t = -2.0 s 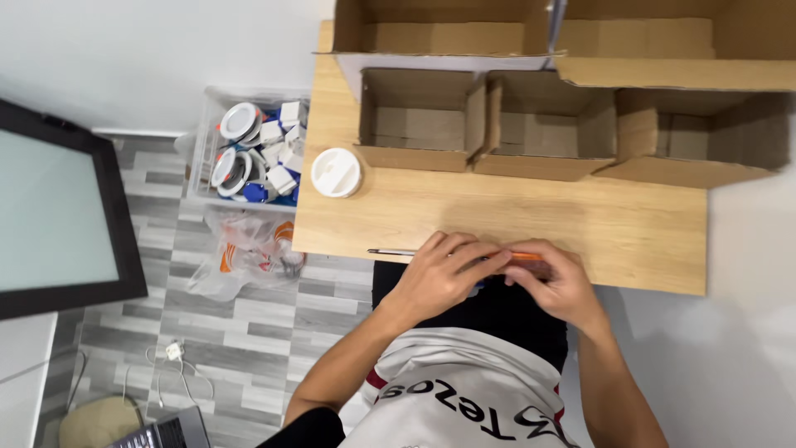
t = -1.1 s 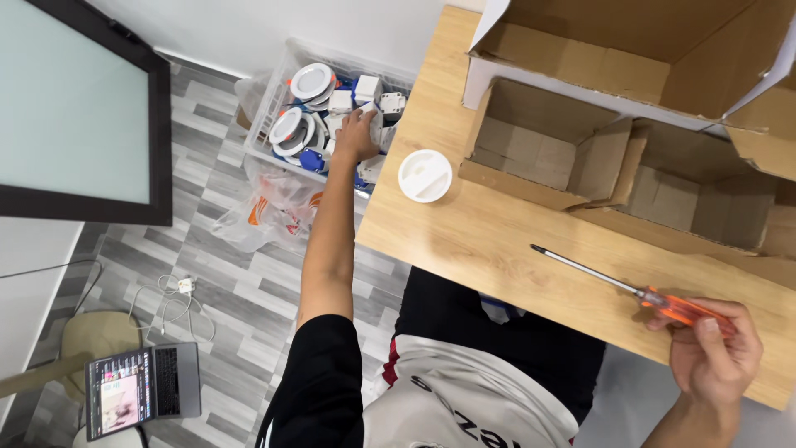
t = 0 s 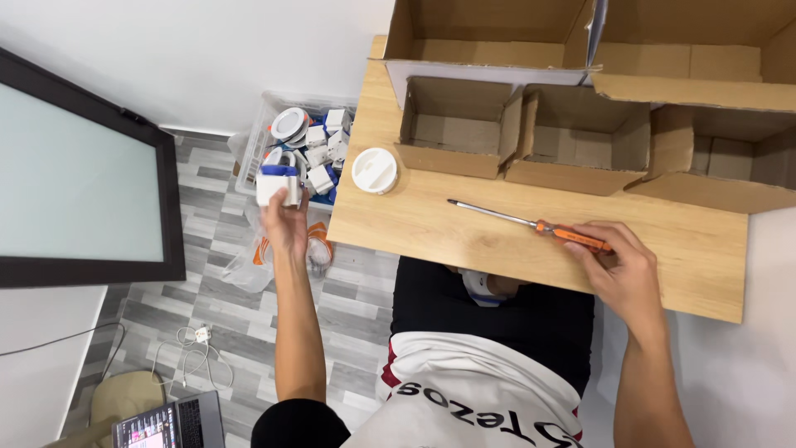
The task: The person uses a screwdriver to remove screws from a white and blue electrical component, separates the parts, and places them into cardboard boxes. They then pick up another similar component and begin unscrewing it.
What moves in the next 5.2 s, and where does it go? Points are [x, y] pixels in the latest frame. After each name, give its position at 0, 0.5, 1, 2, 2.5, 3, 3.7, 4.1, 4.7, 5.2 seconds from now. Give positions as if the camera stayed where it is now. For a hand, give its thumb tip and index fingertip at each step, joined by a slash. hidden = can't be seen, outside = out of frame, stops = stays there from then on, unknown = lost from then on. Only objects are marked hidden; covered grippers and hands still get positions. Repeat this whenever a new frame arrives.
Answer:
orange-handled screwdriver: [532, 225] [538, 214] [537, 206] stops
white and blue electrical socket: [279, 184] [470, 247] [535, 245] stops
small round white cap: hidden [494, 259] [573, 229] hidden hidden hidden hidden [560, 222] [584, 192] [624, 145]
left hand: [285, 190]/[274, 176] [476, 275]/[446, 213] [540, 269]/[534, 227] stops
right hand: [570, 246]/[573, 230] [574, 234]/[581, 220] [555, 251]/[562, 235] [541, 250]/[541, 239] [542, 252]/[540, 244] [541, 252]/[545, 243] [547, 250]/[542, 243] [541, 266]/[535, 231] [574, 224]/[564, 204] [593, 169]/[609, 167]

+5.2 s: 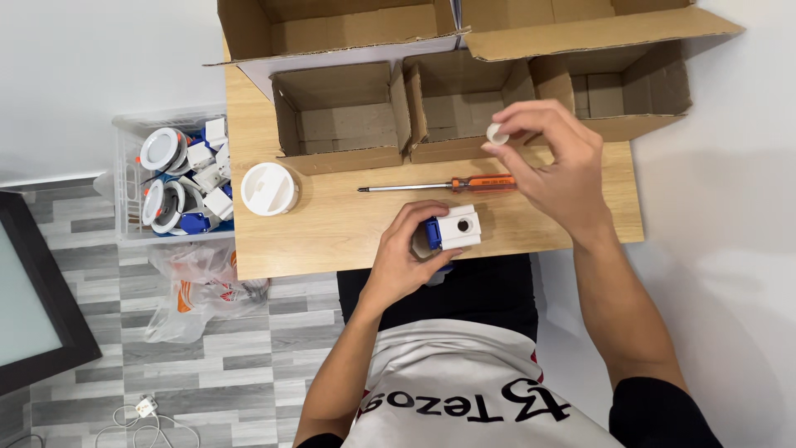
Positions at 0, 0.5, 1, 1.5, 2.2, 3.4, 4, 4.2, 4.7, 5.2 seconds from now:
orange-handled screwdriver: [444, 185] [444, 185] [444, 185] [473, 190] [547, 231] [539, 248] [534, 246] [531, 243] [531, 244] [528, 251]
white and blue electrical socket: [454, 229] [455, 230] [427, 233] [412, 235] [419, 220] stops
small round white cap: [498, 133] [450, 109] stops
left hand: [460, 251]/[448, 211] [463, 252]/[448, 215] [444, 251]/[406, 233] [421, 254]/[432, 228] [443, 242]/[421, 199] stops
right hand: [485, 138]/[499, 133] [492, 121]/[491, 100] [482, 197]/[481, 176] [502, 206]/[508, 185] [602, 242]/[603, 233] [593, 255]/[589, 246] [576, 259]/[580, 246] [565, 265]/[583, 243] [574, 255]/[580, 243] [575, 247]/[563, 243]

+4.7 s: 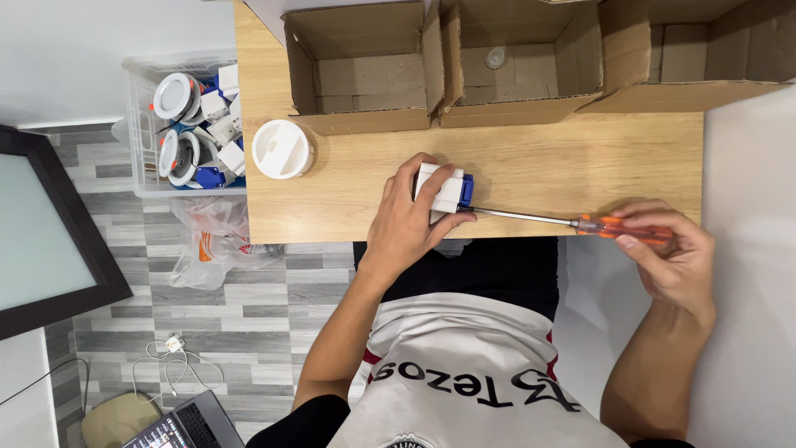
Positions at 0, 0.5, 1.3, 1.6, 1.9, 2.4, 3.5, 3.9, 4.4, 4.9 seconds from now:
left hand: [473, 218]/[449, 168] [472, 217]/[449, 168] [472, 217]/[448, 168] [472, 216]/[447, 167] [472, 216]/[447, 167] [472, 215]/[447, 167] [473, 215]/[448, 166] [453, 211]/[460, 164] [452, 212]/[464, 205] [454, 211]/[460, 203]
right hand: [619, 238]/[629, 226] [622, 229]/[608, 223] [623, 230]/[615, 219] [613, 245]/[636, 221] [626, 223]/[611, 223] [610, 249]/[619, 203] [615, 248]/[627, 235] [613, 244]/[627, 234] [615, 252]/[634, 255] [618, 239]/[631, 227]

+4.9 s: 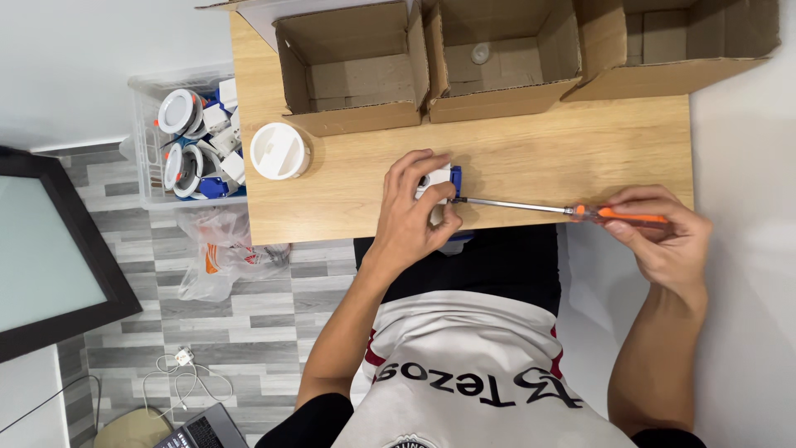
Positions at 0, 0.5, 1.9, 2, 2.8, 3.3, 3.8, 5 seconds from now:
orange-handled screwdriver: [566, 210] [568, 206] [576, 205] [576, 202] [584, 199] [592, 191] [603, 186] [579, 213]
white and blue electrical socket: [438, 182] [438, 182] [442, 189] [441, 188] [442, 191] [442, 191] [448, 185] [453, 195]
left hand: [445, 203]/[450, 193] [449, 204]/[452, 193] [453, 207]/[451, 202] [453, 207]/[454, 202] [444, 181]/[444, 170] [440, 173]/[435, 138] [473, 211]/[464, 161] [478, 224]/[476, 190]
right hand: [609, 224]/[621, 211] [621, 199]/[615, 208] [630, 216]/[633, 206] [630, 215]/[637, 208] [642, 215]/[652, 205] [639, 218]/[657, 201] [669, 200]/[671, 194] [648, 210]/[634, 213]

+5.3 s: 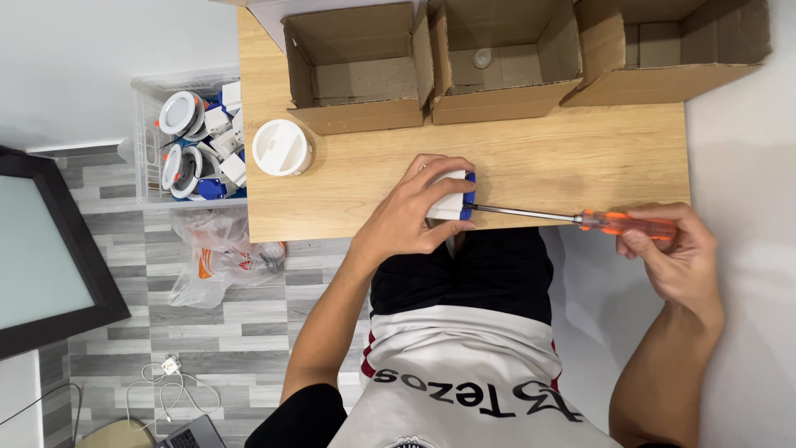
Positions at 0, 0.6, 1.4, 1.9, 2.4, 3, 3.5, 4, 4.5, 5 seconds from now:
right hand: [629, 231]/[635, 220] [632, 202]/[612, 226] [630, 209]/[618, 206] [610, 233]/[646, 183] [627, 223]/[638, 204] [627, 222]/[629, 207] [612, 238]/[624, 197] [612, 239]/[634, 212] [625, 237]/[638, 225] [623, 249]/[624, 231]

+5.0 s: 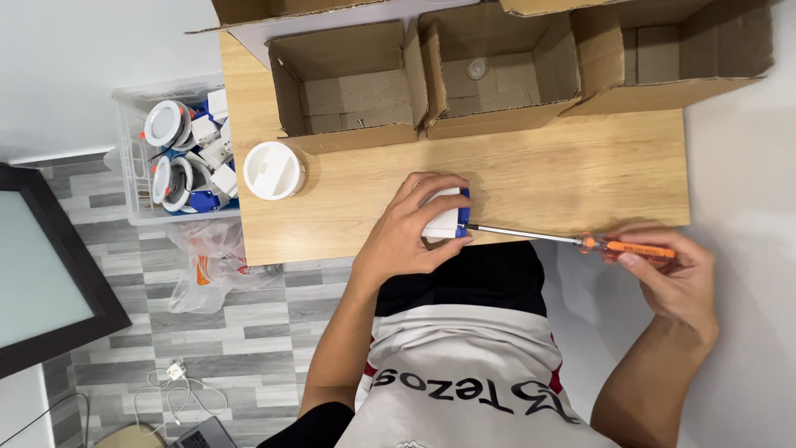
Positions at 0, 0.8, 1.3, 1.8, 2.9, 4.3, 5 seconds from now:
orange-handled screwdriver: [575, 241] [574, 234] [575, 234] [582, 227] [672, 260] [561, 163] [608, 204]
white and blue electrical socket: [445, 214] [446, 215] [451, 217] [456, 201] [442, 207] [442, 207] [450, 207]
small metal screw: [463, 225] [463, 223] [467, 221] hidden [575, 178] [424, 119] hidden
left hand: [472, 234]/[470, 206] [459, 231]/[463, 225] [471, 227]/[466, 228] [471, 219]/[470, 225] [490, 290]/[491, 280] [480, 319]/[476, 305] [473, 241]/[469, 187]
right hand: [623, 258]/[623, 240] [618, 258]/[638, 254] [619, 260]/[639, 257] [625, 256]/[647, 257] [732, 305]/[762, 314] [638, 197]/[663, 179] [697, 217]/[689, 214]

